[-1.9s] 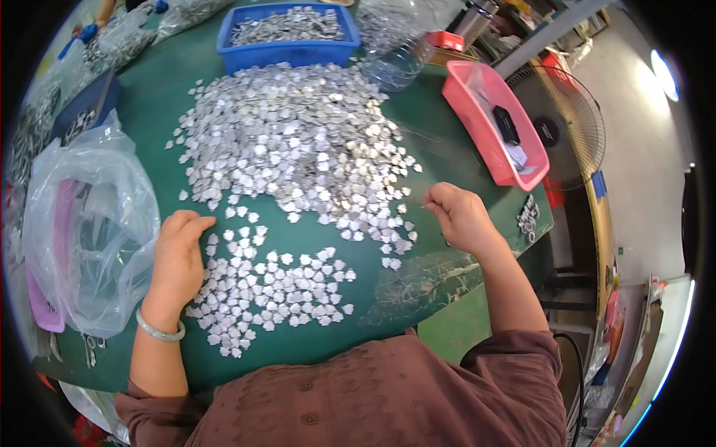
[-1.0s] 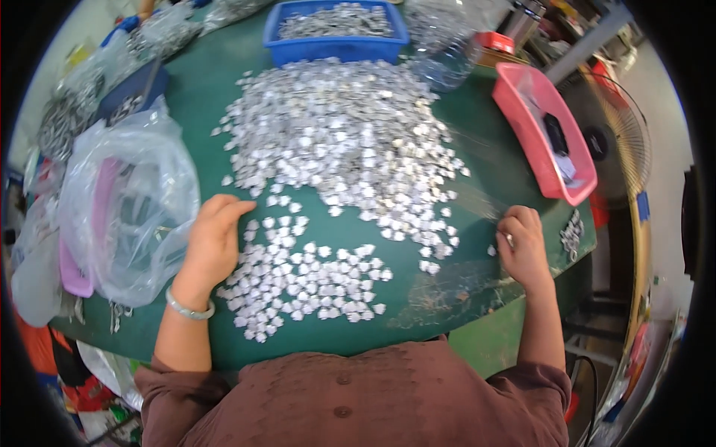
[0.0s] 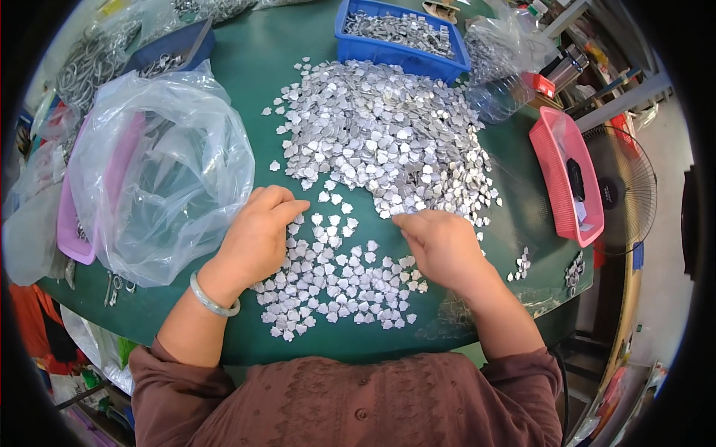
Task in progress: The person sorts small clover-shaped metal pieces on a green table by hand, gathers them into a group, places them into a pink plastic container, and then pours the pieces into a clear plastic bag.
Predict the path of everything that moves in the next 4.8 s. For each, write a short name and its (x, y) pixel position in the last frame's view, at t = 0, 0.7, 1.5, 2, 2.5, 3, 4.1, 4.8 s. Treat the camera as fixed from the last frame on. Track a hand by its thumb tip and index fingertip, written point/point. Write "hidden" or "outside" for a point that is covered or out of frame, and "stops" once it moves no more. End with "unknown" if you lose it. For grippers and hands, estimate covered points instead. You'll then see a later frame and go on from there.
small silver clover-shaped piece: hidden hidden (391, 209) (524, 257) hidden hidden hidden hidden
right hand: (405, 238)/(394, 220) (404, 228)/(391, 213) (410, 214)/(407, 211) (525, 264)/(529, 263) (413, 259)/(391, 237) (408, 250)/(385, 218) (400, 229)/(379, 210) (396, 222)/(380, 209)

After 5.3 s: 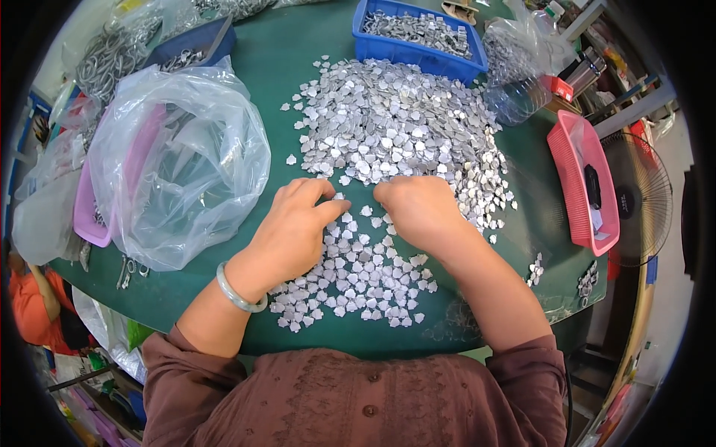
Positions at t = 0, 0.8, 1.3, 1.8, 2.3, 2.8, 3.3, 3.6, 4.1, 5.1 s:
small silver clover-shaped piece: hidden (386, 203) (384, 205) (466, 211) (524, 292) (520, 293) (530, 291) stops
left hand: (311, 217)/(344, 204) (307, 217)/(337, 203) (307, 217)/(337, 202) (306, 214)/(333, 203) (302, 207)/(326, 196) (293, 205)/(318, 193) (318, 228)/(351, 217) (349, 245)/(389, 229) (352, 243)/(387, 231) (354, 232)/(391, 218)
right hand: (389, 203)/(389, 205) (398, 196)/(399, 194) (391, 206)/(389, 199) (466, 218)/(468, 214) (524, 291)/(527, 281) (520, 295)/(524, 293) (445, 251)/(432, 232) (435, 247)/(420, 226) (431, 247)/(412, 225) (435, 247)/(417, 221)

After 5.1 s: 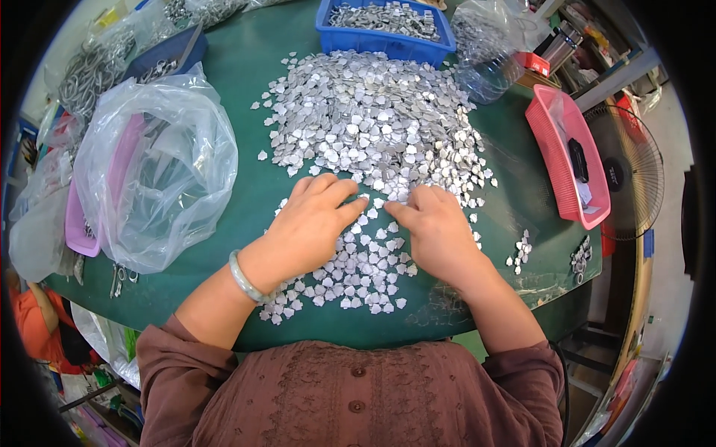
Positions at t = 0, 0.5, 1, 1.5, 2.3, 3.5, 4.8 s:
left hand: (329, 222)/(365, 205) (329, 234)/(366, 219) (325, 243)/(357, 230) (331, 220)/(364, 204) (332, 210)/(356, 200) (325, 197)/(350, 186) (318, 178)/(318, 177)
right hand: (413, 231)/(391, 207) (425, 234)/(403, 208) (412, 245)/(389, 218) (405, 228)/(383, 206) (402, 226)/(379, 203) (445, 203)/(445, 201) (392, 212)/(381, 202)

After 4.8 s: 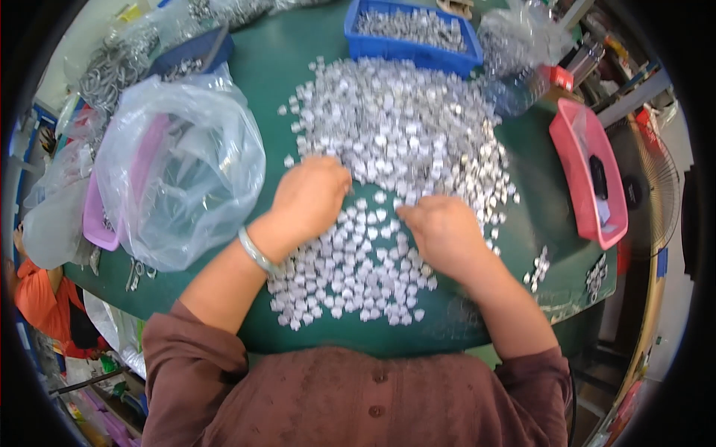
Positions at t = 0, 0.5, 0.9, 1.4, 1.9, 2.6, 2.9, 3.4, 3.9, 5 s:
left hand: (342, 186)/(342, 184) (311, 197)/(342, 187) (311, 215)/(345, 200) (276, 207)/(303, 182) (290, 207)/(319, 181) (287, 214)/(313, 199) (282, 214)/(306, 193) (287, 218)/(309, 205) (290, 223)/(317, 194) (283, 210)/(302, 185)
right hand: (414, 223)/(403, 212) (413, 228)/(394, 200) (407, 234)/(390, 204) (381, 224)/(354, 199) (363, 200)/(336, 183) (362, 194)/(348, 187) (350, 188)/(348, 188) (360, 176)/(349, 170) (374, 209)/(352, 196) (362, 197)/(329, 179)

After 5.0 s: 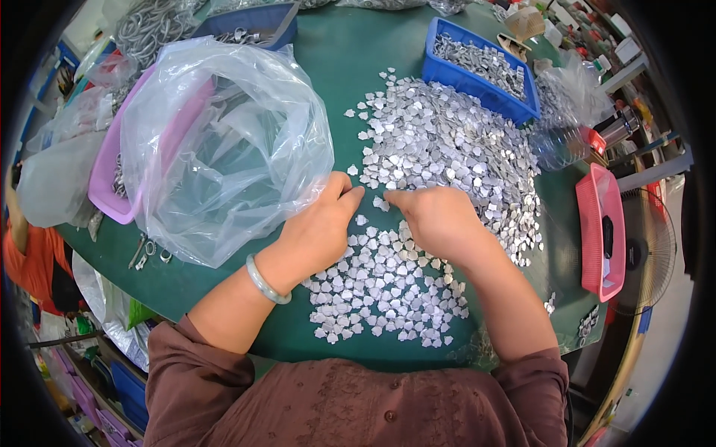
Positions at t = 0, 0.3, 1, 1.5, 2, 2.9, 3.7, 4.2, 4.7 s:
left hand: (334, 217)/(358, 195) (333, 217)/(359, 195) (331, 214)/(360, 185) (340, 233)/(374, 214) (338, 226)/(367, 207) (339, 232)/(372, 215) (343, 230)/(370, 218) (344, 228)/(374, 210) (344, 239)/(376, 229)
right hand: (415, 220)/(385, 195) (401, 206)/(384, 191) (423, 222)/(400, 199) (423, 214)/(397, 191) (415, 206)/(389, 183) (426, 219)/(408, 204) (434, 222)/(412, 204) (439, 226)/(416, 209) (437, 255)/(414, 247)

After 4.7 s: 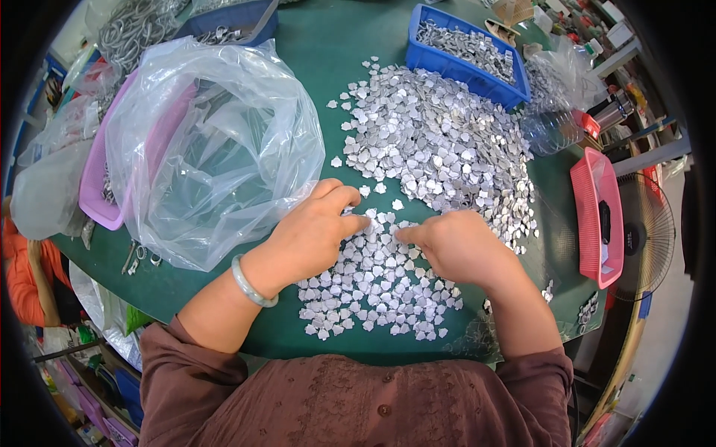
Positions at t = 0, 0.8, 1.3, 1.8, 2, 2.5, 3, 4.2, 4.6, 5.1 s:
left hand: (332, 233)/(365, 221) (322, 216)/(355, 190) (324, 219)/(359, 189) (330, 217)/(365, 191) (328, 219)/(360, 194) (326, 213)/(354, 182) (325, 218)/(354, 205) (315, 207)/(340, 180) stops
right hand: (428, 246)/(405, 238) (418, 218)/(387, 194) (408, 196)/(382, 173) (403, 195)/(382, 187) (413, 201)/(393, 194) (403, 193)/(377, 183) (399, 189)/(371, 161) (414, 201)/(383, 191) (410, 193)/(393, 190) (380, 194)/(383, 190)

